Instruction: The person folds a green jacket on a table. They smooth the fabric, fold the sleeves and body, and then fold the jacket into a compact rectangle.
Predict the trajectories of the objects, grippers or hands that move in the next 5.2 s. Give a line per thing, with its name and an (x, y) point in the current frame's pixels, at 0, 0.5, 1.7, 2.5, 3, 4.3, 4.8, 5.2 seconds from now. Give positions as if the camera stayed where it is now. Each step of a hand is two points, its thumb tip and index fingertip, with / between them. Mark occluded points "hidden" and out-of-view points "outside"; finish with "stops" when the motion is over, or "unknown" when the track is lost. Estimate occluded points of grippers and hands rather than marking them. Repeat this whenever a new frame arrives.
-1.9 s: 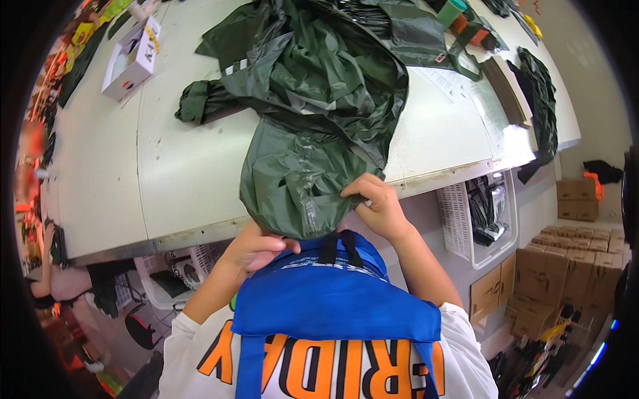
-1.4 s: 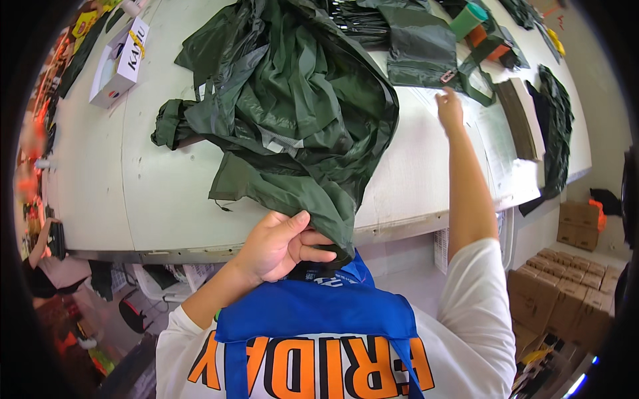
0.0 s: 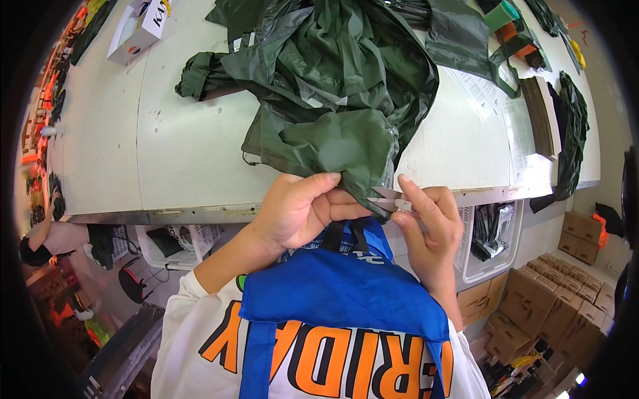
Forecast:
dark green jacket: (329, 75) (330, 77) (327, 99) (330, 104) (334, 107) (341, 103) (341, 109) (335, 101)
small thread snips: (397, 202) (449, 151) (454, 152) stops
left hand: (329, 171)/(359, 159) (318, 178)/(349, 164) (260, 156)/(261, 149) (306, 219)/(299, 217) (257, 189)/(258, 176) (329, 211)/(338, 189) (313, 170)/(312, 164) (322, 214)/(333, 202)
right hand: (388, 216)/(402, 181) (444, 151)/(462, 143) (383, 232)/(375, 209) (392, 223)/(386, 214) (416, 192)/(420, 185) (380, 212)/(395, 206) (377, 215)/(385, 201) (326, 204)/(331, 176)

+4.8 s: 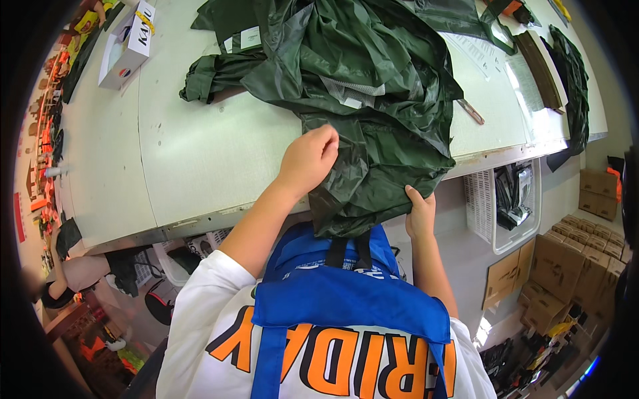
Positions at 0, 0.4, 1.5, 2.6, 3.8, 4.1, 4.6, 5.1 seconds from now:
dark green jacket: (354, 85) (346, 78) (348, 70) (345, 79) (343, 78) (343, 78) (343, 76) (348, 72)
small thread snips: (471, 112) (471, 112) (471, 112) (363, 142) (368, 150) (373, 154) (473, 113) (476, 117)
left hand: (337, 147)/(335, 143) (353, 194)/(361, 180) (342, 143)/(335, 130) (338, 151)/(340, 145) (339, 152)/(344, 149) (339, 153)/(344, 149) (334, 143)/(343, 135) (350, 168)/(347, 152)
right hand: (408, 187)/(413, 172) (355, 182)/(356, 151) (370, 159)/(377, 147) (362, 148)/(372, 146) (369, 156)/(378, 153) (371, 159)/(380, 155) (461, 122)/(479, 107) (365, 165)/(366, 153)

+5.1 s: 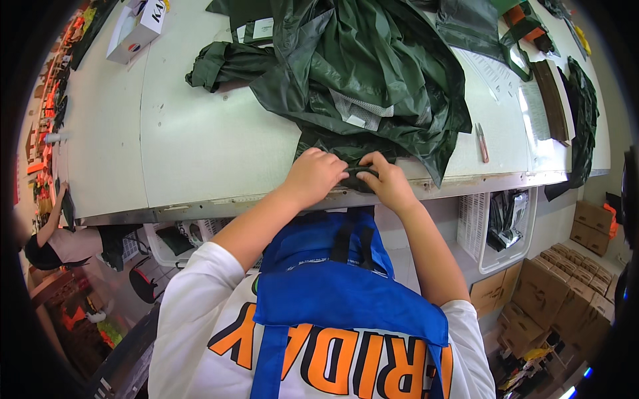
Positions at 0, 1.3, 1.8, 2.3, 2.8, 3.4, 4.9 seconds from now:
dark green jacket: (357, 80) (358, 67) (357, 64) (357, 64) (358, 63) (356, 67) (356, 82)
left hand: (346, 178)/(346, 162) (367, 147)/(367, 133) (363, 151)/(365, 134) (365, 146)/(364, 137) (361, 148)/(360, 139) (363, 141)/(361, 137) (393, 188)/(393, 175)
right hand: (361, 177)/(364, 164) (400, 119)/(400, 118) (410, 123)/(409, 119) (402, 127)/(413, 118) (387, 130)/(400, 125) (360, 161)/(367, 142) (411, 187)/(407, 181)

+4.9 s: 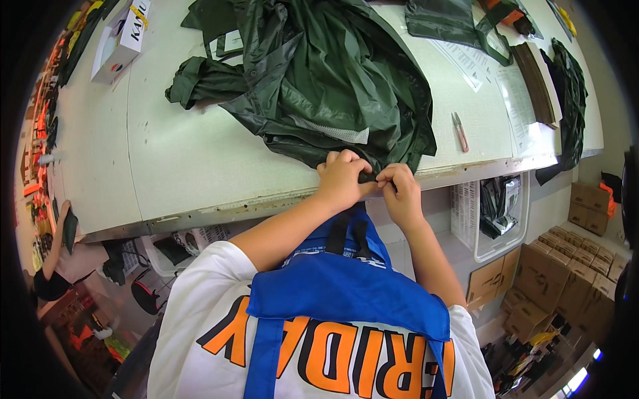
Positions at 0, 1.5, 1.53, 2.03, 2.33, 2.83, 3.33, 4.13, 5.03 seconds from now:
dark green jacket: (324, 85) (314, 81) (309, 79) (287, 72) (294, 83) (304, 73) (306, 63) (301, 67) (290, 66)
small thread snips: (460, 132) (460, 132) (460, 132) (460, 137) (388, 87) (405, 117) (428, 117) (435, 125) (443, 40)
left hand: (370, 185)/(368, 172) (364, 133)/(361, 116) (370, 116)/(366, 107) (310, 134)/(288, 105) (318, 157)/(293, 124) (280, 116)/(285, 109) (322, 98)/(330, 75) (345, 115)/(352, 101) (199, 89)/(195, 78)
right hand: (387, 183)/(381, 177) (400, 133)/(413, 120) (395, 134)/(397, 125) (461, 148)/(467, 139) (377, 96)/(379, 70) (383, 103)/(381, 94) (402, 105)/(400, 99) (414, 123)/(408, 113) (421, 40)/(403, 39)

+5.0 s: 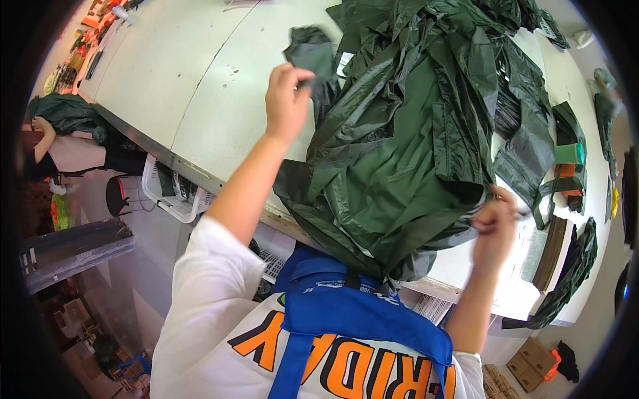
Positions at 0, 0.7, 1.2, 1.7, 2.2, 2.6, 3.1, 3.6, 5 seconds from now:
dark green jacket: (399, 145) (406, 171) (399, 178) (397, 169) (426, 185) (421, 187) (429, 188) (400, 199) (407, 196)
small thread snips: (517, 213) (449, 192) (403, 217) (357, 240) hidden hidden hidden hidden (453, 218)
left hand: (304, 89)/(309, 77) (353, 238)/(357, 211) (331, 245)/(323, 243) (171, 143)/(160, 134) (360, 234)/(362, 227) (306, 204)/(314, 180) (402, 155)/(388, 141) (283, 182)/(283, 173) (345, 212)/(359, 195)
right hand: (504, 202)/(491, 187) (441, 205)/(417, 192) (372, 235)/(371, 216) (370, 244)/(367, 234) (437, 231)/(437, 224) (432, 243)/(436, 237) (433, 170)/(439, 162) (490, 211)/(492, 213) (416, 237)/(422, 212)

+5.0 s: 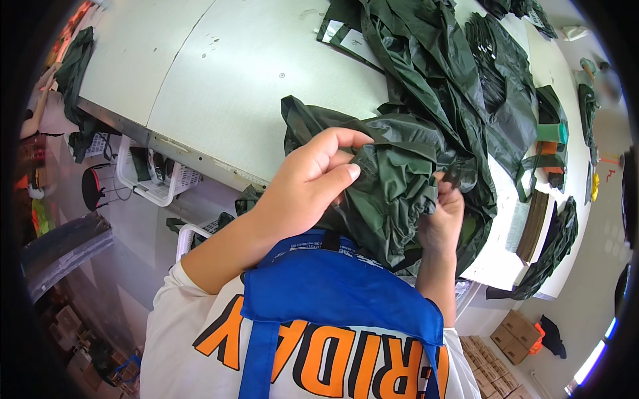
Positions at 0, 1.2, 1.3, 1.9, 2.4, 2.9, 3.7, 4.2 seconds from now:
dark green jacket: (409, 155) (399, 158) (398, 159) (404, 159) (392, 158) (396, 160) (407, 162) (410, 166)
small thread snips: (451, 180) (413, 207) (408, 207) (391, 230) (420, 205) (389, 216) (384, 221) (387, 224)
left hand: (352, 168)/(364, 152) (342, 193)/(344, 181) (343, 194)/(344, 182) (349, 196)/(351, 179) (346, 197)/(338, 183) (353, 199)/(339, 182) (359, 199)/(343, 187) (360, 206)/(346, 195)
right hand: (416, 198)/(420, 174) (375, 205)/(377, 192) (379, 206)/(379, 200) (366, 219)/(366, 213) (402, 217)/(411, 181) (392, 228)/(401, 203) (383, 238)/(392, 209) (385, 238)/(393, 214)

